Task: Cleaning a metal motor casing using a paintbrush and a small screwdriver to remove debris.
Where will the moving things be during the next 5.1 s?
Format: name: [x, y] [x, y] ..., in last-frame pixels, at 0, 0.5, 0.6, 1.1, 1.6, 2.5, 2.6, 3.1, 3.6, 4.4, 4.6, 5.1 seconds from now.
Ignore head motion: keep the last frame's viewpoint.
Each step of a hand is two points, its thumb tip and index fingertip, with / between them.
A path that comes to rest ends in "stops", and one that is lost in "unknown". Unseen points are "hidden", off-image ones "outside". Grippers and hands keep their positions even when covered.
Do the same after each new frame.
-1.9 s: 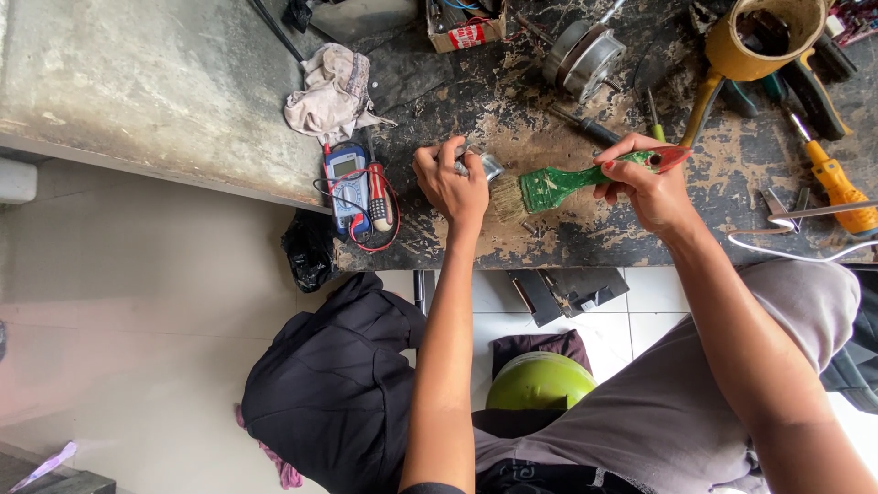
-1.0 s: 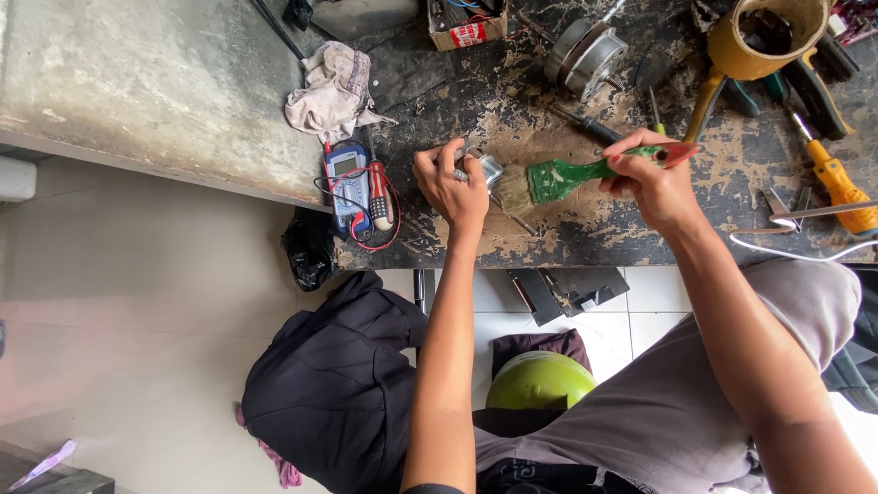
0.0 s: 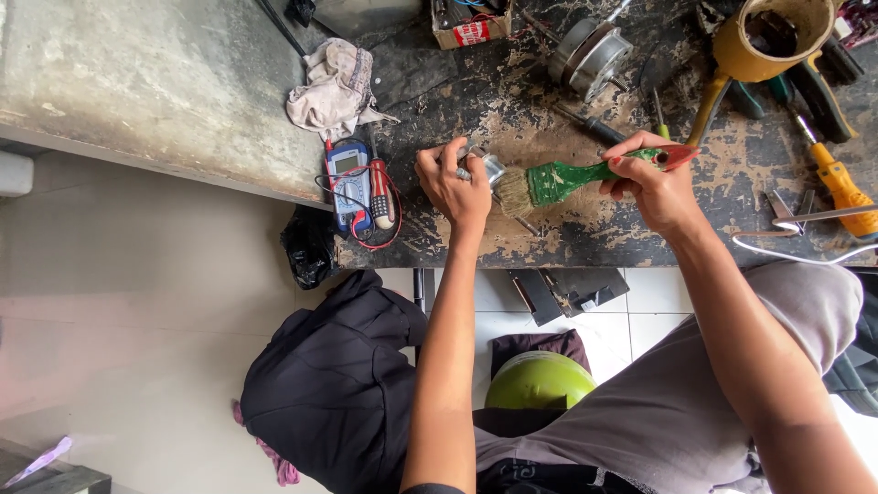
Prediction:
green paintbrush with red tip: [576, 176] [591, 163] [585, 169] [592, 163] [572, 182] [572, 184] [577, 179] [589, 151] [575, 168] [588, 158] [574, 170] [583, 163]
right hand: [613, 162]/[608, 152] [638, 149]/[631, 141] [631, 154]/[622, 146] [640, 148]/[632, 142] [611, 165]/[605, 157] [613, 169]/[608, 159] [613, 166]/[609, 158] [636, 146]/[629, 137] [614, 159]/[613, 149] [626, 150]/[624, 139] [613, 160]/[612, 149] [621, 155]/[620, 143]

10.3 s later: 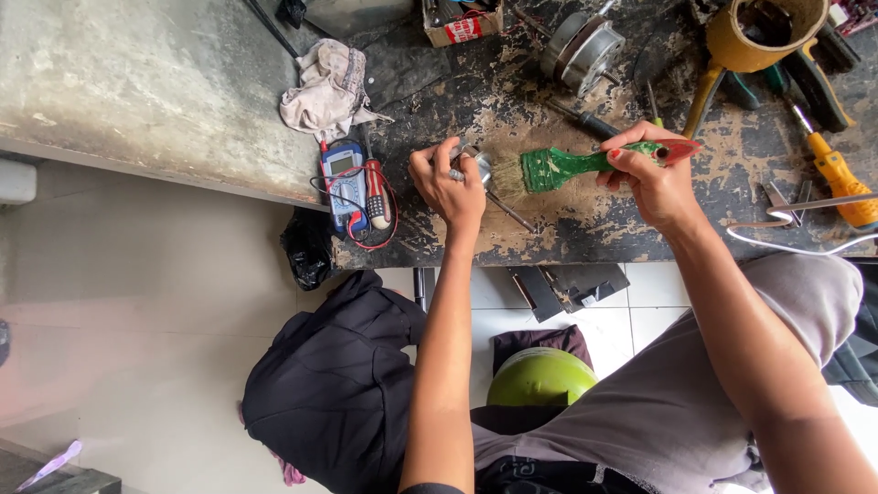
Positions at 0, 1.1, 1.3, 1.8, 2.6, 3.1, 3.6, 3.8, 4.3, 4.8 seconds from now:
right hand: [610, 154]/[608, 143] [596, 163]/[594, 154] [607, 155]/[604, 145] [614, 146]/[612, 138] [604, 155]/[602, 146] [599, 159]/[596, 151] [608, 154]/[604, 145] [613, 152]/[609, 142] [604, 159]/[598, 153] [604, 159]/[601, 149]

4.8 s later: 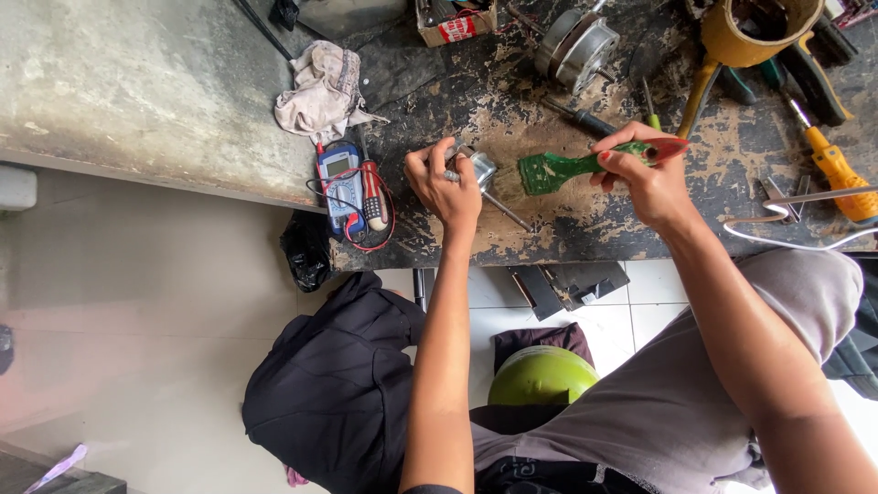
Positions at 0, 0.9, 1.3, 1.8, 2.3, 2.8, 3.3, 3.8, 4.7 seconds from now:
right hand: [601, 157]/[598, 146] [609, 150]/[605, 141] [598, 158]/[593, 150] [606, 154]/[602, 143] [598, 160]/[595, 150] [620, 147]/[612, 136] [610, 151]/[605, 140] [603, 157]/[599, 144] [610, 153]/[604, 139]

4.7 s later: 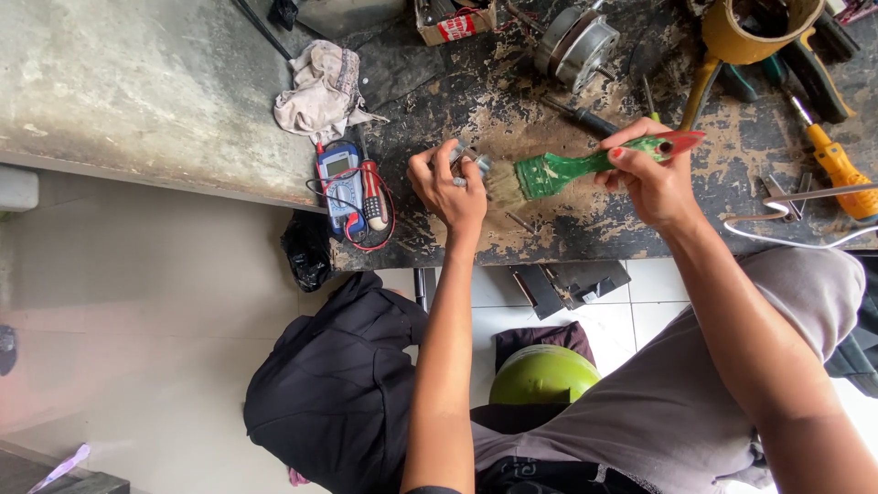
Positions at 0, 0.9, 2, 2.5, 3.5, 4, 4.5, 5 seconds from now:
right hand: [610, 152]/[604, 139] [615, 149]/[607, 138] [609, 151]/[604, 139] [601, 160]/[594, 150] [613, 150]/[606, 139] [604, 153]/[601, 143] [595, 167]/[595, 158] [613, 147]/[609, 138]

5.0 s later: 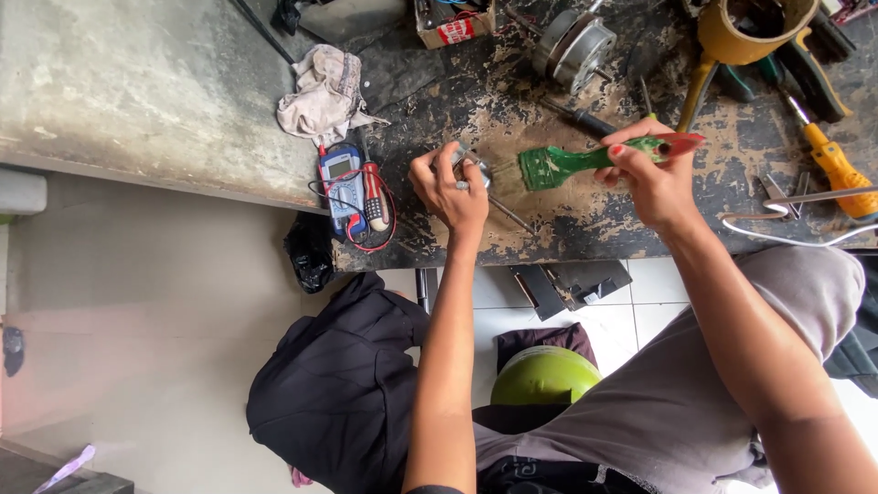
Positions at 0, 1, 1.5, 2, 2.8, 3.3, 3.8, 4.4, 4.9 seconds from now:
green paintbrush with red tip: [571, 162] [576, 148] [574, 151] [577, 139] [552, 157] [570, 140] [552, 146] [547, 140] [577, 115]
small metal motor with shaft: [472, 170] [472, 170] [472, 162] [465, 163] [460, 160] [459, 156] [452, 156] [472, 147] [476, 148]
left hand: [466, 163]/[458, 146] [466, 163]/[458, 146] [472, 153]/[473, 133] [486, 178]/[432, 159] [451, 192]/[427, 142] [465, 173]/[422, 140] [461, 173]/[432, 135] [456, 148]/[449, 131] [459, 150]/[453, 121]
right hand: [611, 147]/[607, 138] [621, 133]/[617, 124] [615, 135]/[611, 128] [633, 131]/[621, 121] [596, 161]/[583, 151] [621, 142]/[610, 129] [598, 144]/[588, 135] [603, 150]/[590, 138] [632, 128]/[623, 114]

